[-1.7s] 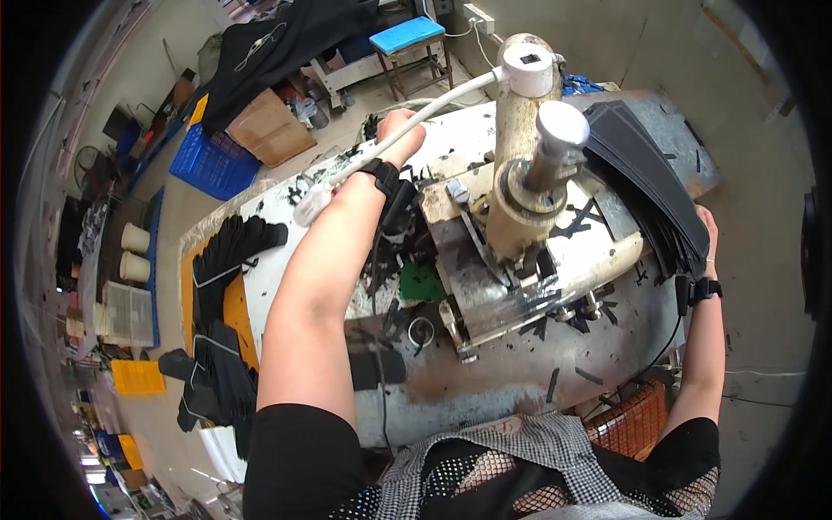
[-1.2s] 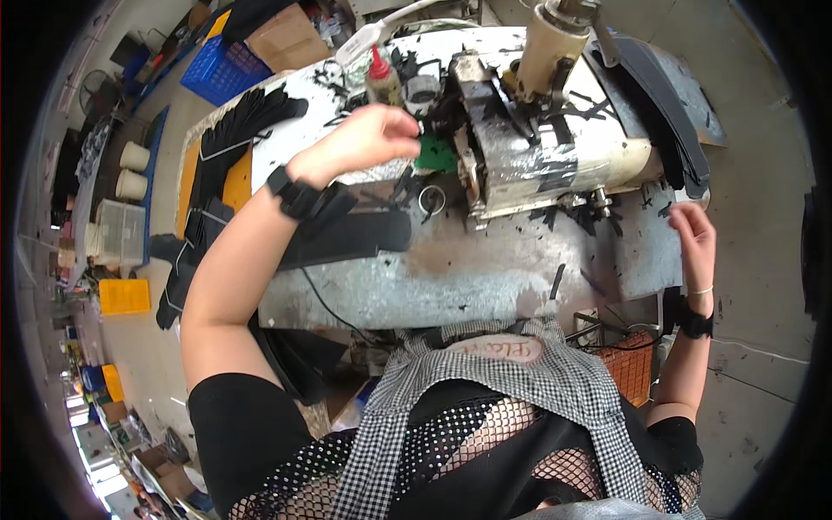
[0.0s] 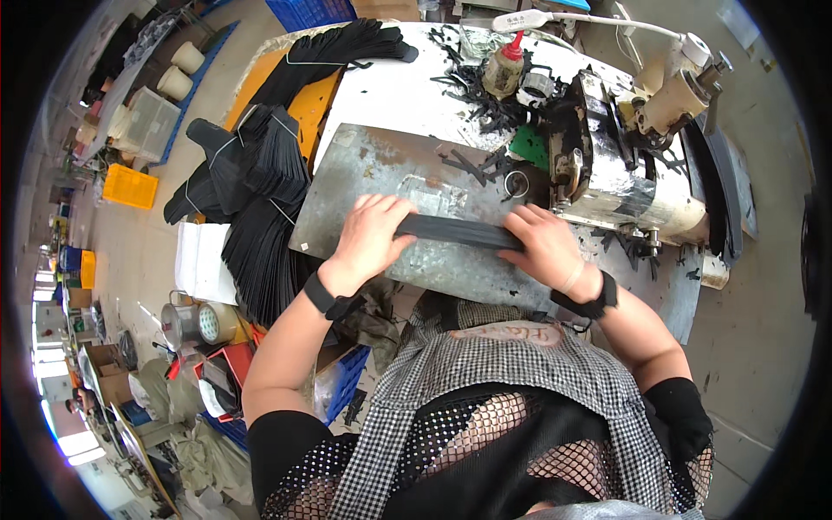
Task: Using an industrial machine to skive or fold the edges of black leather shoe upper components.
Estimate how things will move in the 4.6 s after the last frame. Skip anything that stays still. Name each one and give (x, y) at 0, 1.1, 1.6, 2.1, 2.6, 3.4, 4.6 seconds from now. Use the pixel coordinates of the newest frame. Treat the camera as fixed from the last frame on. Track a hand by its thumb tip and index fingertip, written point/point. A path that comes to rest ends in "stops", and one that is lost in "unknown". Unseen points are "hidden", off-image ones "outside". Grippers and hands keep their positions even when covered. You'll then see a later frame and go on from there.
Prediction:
stack of black leather pieces: (458, 233) (578, 284) (593, 300) (615, 262) (658, 250) (664, 252) (625, 255)
left hand: (409, 241)/(413, 214) (538, 272)/(581, 227) (546, 283)/(611, 277) (579, 187)/(570, 210) (602, 193)/(596, 204) (608, 202)/(609, 214) (591, 205)/(588, 215)
right hand: (505, 255)/(510, 231) (611, 215)/(554, 258) (601, 290)/(577, 286) (629, 269)/(604, 265) (673, 259)/(648, 246) (680, 256)/(653, 249) (637, 276)/(619, 262)

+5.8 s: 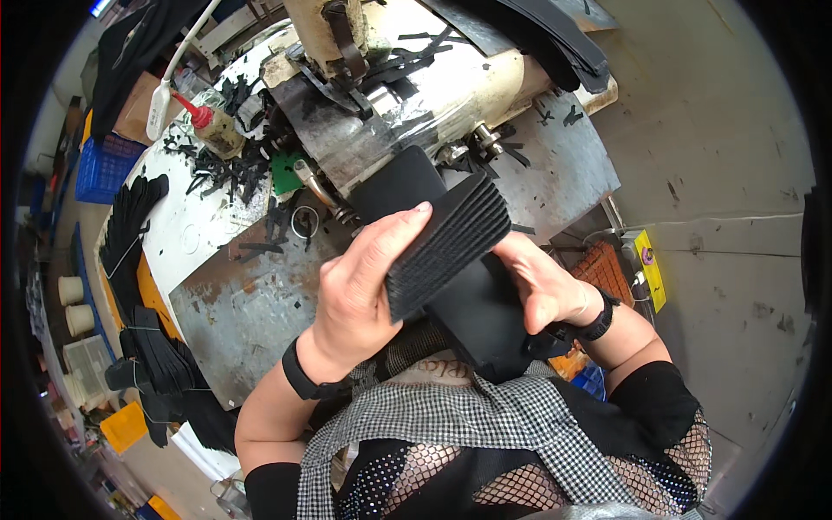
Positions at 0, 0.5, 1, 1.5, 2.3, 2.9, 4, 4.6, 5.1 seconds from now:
stack of black leather pieces: (452, 266) (458, 275) (437, 247) (426, 208) (423, 216) (432, 235) (493, 168) (420, 228) (440, 236)
left hand: (405, 265)/(435, 212) (402, 274)/(442, 235) (347, 203)/(377, 204) (336, 173)/(358, 188) (323, 173)/(354, 190) (329, 213)/(341, 205) (366, 180)/(382, 176) (315, 189)/(336, 188) (378, 291)/(408, 197)
right hand: (519, 324)/(443, 249) (465, 262)/(435, 260) (461, 241)/(430, 226) (464, 176)/(431, 175) (447, 182)/(420, 191) (443, 220)/(421, 234) (504, 150)/(482, 152) (425, 214)/(409, 212) (467, 279)/(450, 257)

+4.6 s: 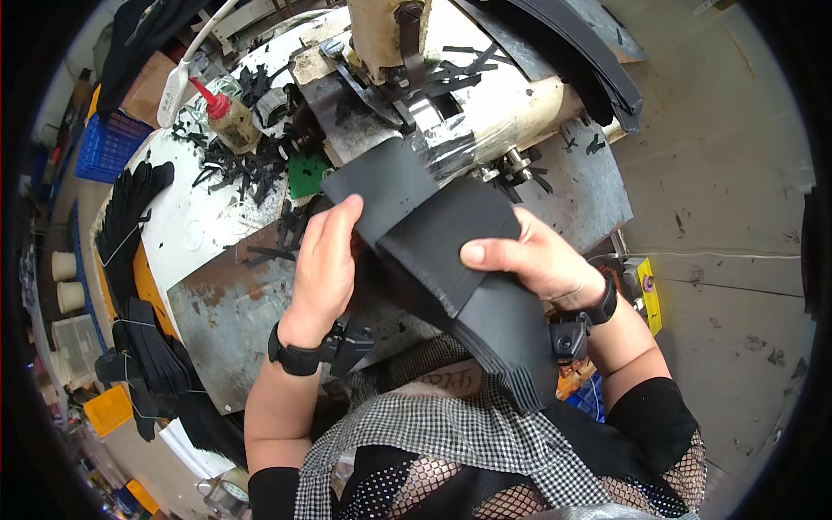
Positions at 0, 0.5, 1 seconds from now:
stack of black leather pieces: (452, 253) (485, 272) (513, 205)
left hand: (341, 200)/(361, 200) (428, 330)/(449, 224) (396, 196)/(417, 203)
right hand: (467, 245)/(446, 238) (509, 318)/(488, 291) (522, 196)/(504, 187)

